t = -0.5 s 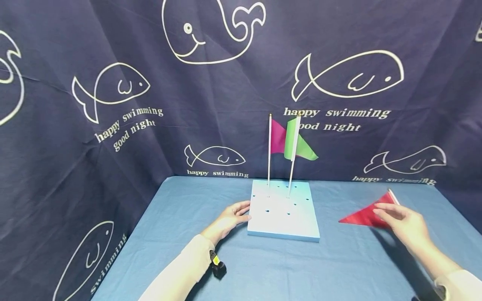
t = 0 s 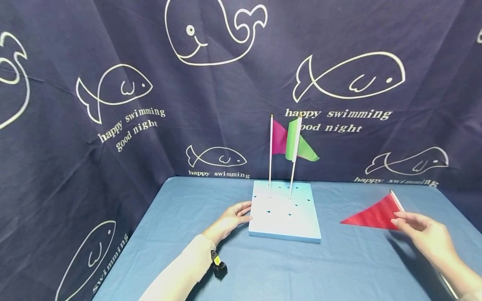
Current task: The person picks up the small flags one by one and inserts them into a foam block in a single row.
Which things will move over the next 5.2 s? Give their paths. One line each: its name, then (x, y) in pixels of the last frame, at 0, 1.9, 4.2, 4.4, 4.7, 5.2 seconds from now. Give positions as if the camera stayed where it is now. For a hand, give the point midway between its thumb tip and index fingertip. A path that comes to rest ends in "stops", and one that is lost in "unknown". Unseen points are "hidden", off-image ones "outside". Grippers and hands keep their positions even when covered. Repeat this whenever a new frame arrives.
red triangular flag on a stick: (385, 215) hidden hidden hidden (402, 196) (398, 179)

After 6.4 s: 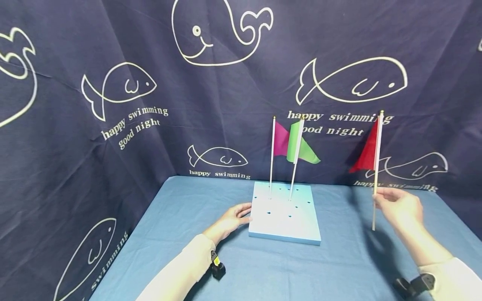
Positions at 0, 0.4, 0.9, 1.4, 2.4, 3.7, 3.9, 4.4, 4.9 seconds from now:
red triangular flag on a stick: (372, 154) (358, 147) (341, 136) (323, 125) (297, 105) (276, 128) (274, 132) (270, 142) (271, 145)
right hand: (381, 193) (364, 184) (344, 171) (325, 160) (286, 142) (264, 161) (262, 164) (260, 171) (259, 174)

